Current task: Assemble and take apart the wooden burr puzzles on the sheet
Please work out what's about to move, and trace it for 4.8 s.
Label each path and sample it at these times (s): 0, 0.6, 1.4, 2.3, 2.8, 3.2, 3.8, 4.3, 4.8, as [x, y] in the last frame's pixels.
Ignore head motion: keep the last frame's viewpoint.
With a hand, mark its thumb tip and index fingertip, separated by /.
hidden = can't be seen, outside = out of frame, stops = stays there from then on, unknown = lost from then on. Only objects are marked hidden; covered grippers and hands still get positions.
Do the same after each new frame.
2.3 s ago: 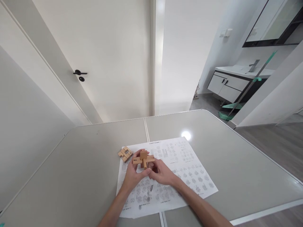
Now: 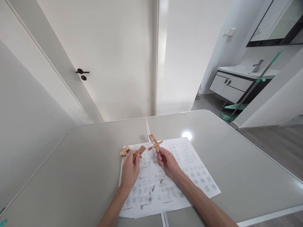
flat brown notched puzzle piece: [140, 151] [145, 156] [146, 154] stops
flat brown notched puzzle piece: [154, 143] [151, 145] [146, 150] [145, 158] stops
flat brown slotted puzzle piece: [155, 146] [154, 148] [149, 153] [147, 160] [152, 159] [152, 158] [152, 159] stops
right hand: [160, 147]/[158, 154] [158, 150]/[156, 158] [154, 155]/[155, 164] [154, 157]/[147, 156] [155, 155]/[152, 155] stops

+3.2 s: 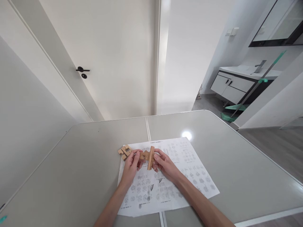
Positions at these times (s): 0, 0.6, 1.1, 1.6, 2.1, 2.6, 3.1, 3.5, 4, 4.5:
flat brown notched puzzle piece: [145, 156] [145, 156] [144, 157] [145, 157] [145, 156] [146, 158] [147, 160] [148, 161] [145, 159] [148, 164]
flat brown slotted puzzle piece: [151, 158] [151, 158] [152, 160] [153, 159] [154, 158] [155, 158] [155, 159] [157, 160] [168, 153] [158, 153]
left hand: [140, 152]/[142, 154] [140, 152]/[142, 154] [140, 152]/[143, 154] [140, 152]/[142, 155] [139, 152]/[142, 155] [142, 155]/[145, 158] [145, 158]/[147, 164] [146, 159]/[148, 164] [142, 157]/[144, 161] [148, 162]/[147, 167]
right hand: [155, 155]/[150, 154] [155, 156]/[151, 154] [155, 157]/[150, 155] [155, 157]/[151, 155] [155, 156]/[151, 154] [156, 156]/[154, 154] [156, 156]/[152, 155] [157, 156]/[154, 155] [166, 151]/[163, 149] [158, 152]/[160, 146]

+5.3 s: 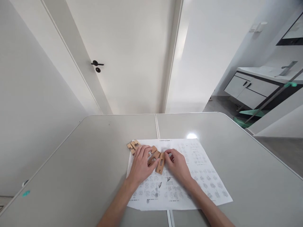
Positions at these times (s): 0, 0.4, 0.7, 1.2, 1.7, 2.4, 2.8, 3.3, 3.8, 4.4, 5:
flat brown notched puzzle piece: [153, 150] [153, 148] [150, 146] [144, 147] stops
flat brown notched puzzle piece: [154, 157] [155, 155] [152, 152] [148, 151] stops
flat brown slotted puzzle piece: [161, 163] [157, 161] [155, 157] [152, 155] stops
pale notched wooden block: [131, 149] [131, 149] [131, 149] [131, 149] [131, 149] [132, 147] [132, 146] [126, 142] [170, 163] [170, 165] [165, 157]
pale notched wooden block: [134, 146] [134, 146] [134, 146] [134, 146] [134, 146] [134, 145] [135, 144] [127, 141] [173, 163] [173, 168] [173, 168]
pale notched wooden block: [137, 143] [137, 143] [137, 143] [137, 143] [137, 143] [137, 143] [137, 143] [130, 139] [178, 162] [181, 165] [180, 156]
left hand: [157, 159]/[155, 151] [156, 164]/[159, 150] [155, 159]/[157, 152] [165, 174]/[170, 171] [165, 175]/[170, 170] [145, 149]/[141, 142] [141, 146]/[135, 138] [135, 138]/[128, 135] [181, 174]/[177, 157] [177, 180]/[175, 156] [169, 165]/[165, 149]
right hand: [166, 153]/[165, 156] [166, 155]/[164, 155] [165, 156]/[163, 156] [163, 157]/[160, 158] [164, 157]/[161, 160] [164, 157]/[160, 159] [164, 157]/[159, 158] [164, 155]/[161, 156] [185, 156]/[183, 157] [184, 174]/[180, 167] [185, 162]/[180, 159]

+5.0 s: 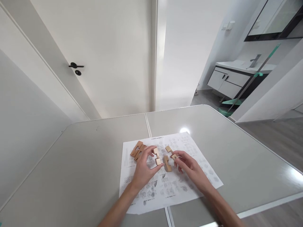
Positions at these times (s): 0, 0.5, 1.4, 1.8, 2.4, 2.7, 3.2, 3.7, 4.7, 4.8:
pale notched wooden block: [157, 156] [157, 158] [164, 167] [166, 166] [166, 168] [167, 167] [165, 162] [169, 166] stops
pale notched wooden block: [171, 153] [167, 158] [163, 164] [164, 163] [164, 162] [164, 162] [169, 161] [165, 162] stops
left hand: [162, 164]/[156, 148] [163, 164]/[158, 149] [168, 173]/[168, 157] [170, 174]/[166, 155] [170, 176]/[167, 157] [172, 177]/[166, 157] [165, 164]/[166, 158] [174, 180]/[167, 156] [173, 179]/[169, 160] [173, 178]/[168, 160]
right hand: [176, 158]/[172, 155] [173, 157]/[169, 154] [168, 160]/[173, 168] [170, 158]/[168, 161] [169, 161]/[171, 167] [170, 160]/[173, 167] [171, 164]/[171, 165] [172, 158]/[170, 160] [172, 162]/[170, 165] [172, 160]/[168, 163]

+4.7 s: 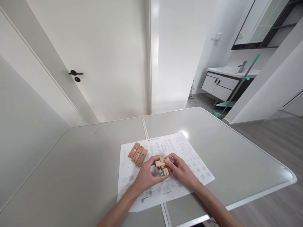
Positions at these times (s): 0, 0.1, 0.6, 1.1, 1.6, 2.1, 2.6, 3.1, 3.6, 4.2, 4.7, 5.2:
flat brown notched puzzle piece: [134, 150] [134, 150] [134, 150] [134, 150] [134, 150] [134, 150] [134, 150] [134, 150] [134, 150] [136, 147] [140, 148] [145, 151]
flat brown notched puzzle piece: [138, 154] [138, 154] [138, 154] [138, 154] [138, 154] [138, 154] [138, 154] [138, 154] [138, 154] [139, 150] [143, 153] [147, 157]
flat brown slotted puzzle piece: [142, 158] [142, 158] [142, 158] [142, 158] [142, 158] [142, 158] [142, 158] [142, 158] [142, 158] [142, 155] [145, 158] [150, 163]
pale notched wooden block: [164, 166] [163, 165] [151, 152] [158, 158] [159, 158] [162, 163] [162, 163] [162, 164] [159, 163] [173, 137] stops
pale notched wooden block: hidden hidden [163, 161] [163, 156] [164, 157] [164, 161] [164, 162] [162, 162] [160, 161] [173, 137] stops
pale notched wooden block: [161, 163] [160, 162] [149, 150] [155, 154] [156, 156] [159, 159] [160, 160] [159, 163] [158, 163] [173, 137] stops
left hand: [168, 177]/[164, 159] [168, 175]/[163, 158] [156, 157]/[149, 148] [162, 165]/[156, 151] [162, 166]/[156, 151] [163, 170]/[160, 155] [164, 171]/[161, 155] [163, 172]/[161, 155] [158, 169]/[160, 153] [146, 155]/[139, 144] [139, 150]/[136, 147] [143, 152]/[141, 158]
right hand: [167, 159]/[166, 164] [166, 157]/[164, 162] [162, 166]/[165, 163] [164, 162]/[165, 157] [169, 157]/[160, 150] [168, 160]/[164, 152] [167, 163]/[163, 155] [167, 159]/[164, 162] [165, 160]/[164, 164] [175, 139]/[178, 137] [165, 151]/[163, 152] [161, 155]/[159, 156]

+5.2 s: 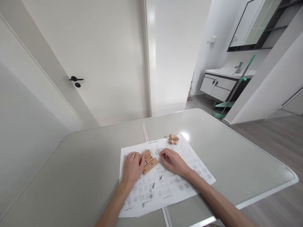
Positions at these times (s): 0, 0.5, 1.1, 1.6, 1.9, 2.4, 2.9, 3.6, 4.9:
flat brown notched puzzle piece: [145, 154] [147, 154] [146, 149] [152, 151] [145, 152] [142, 153] stops
flat brown notched puzzle piece: [148, 160] [150, 162] [150, 162] [150, 162] [150, 162] [149, 161] [151, 157] [153, 152] [153, 152]
flat brown slotted puzzle piece: [151, 166] [152, 169] [159, 148] [160, 146] [160, 146] [161, 146] [160, 146] [158, 147] [152, 154]
left hand: [144, 156]/[141, 162] [146, 156]/[145, 162] [143, 153]/[146, 157] [147, 156]/[150, 159] [142, 154]/[141, 158] [148, 158]/[144, 160] [149, 158]/[147, 163] [151, 155]/[151, 160] [152, 156]/[152, 161]
right hand: [162, 158]/[160, 159] [156, 171]/[157, 164] [164, 150]/[162, 153] [165, 148]/[158, 148] [166, 148]/[159, 148] [165, 147]/[159, 148] [165, 147]/[158, 146] [160, 155]/[153, 145] [159, 163]/[150, 152]

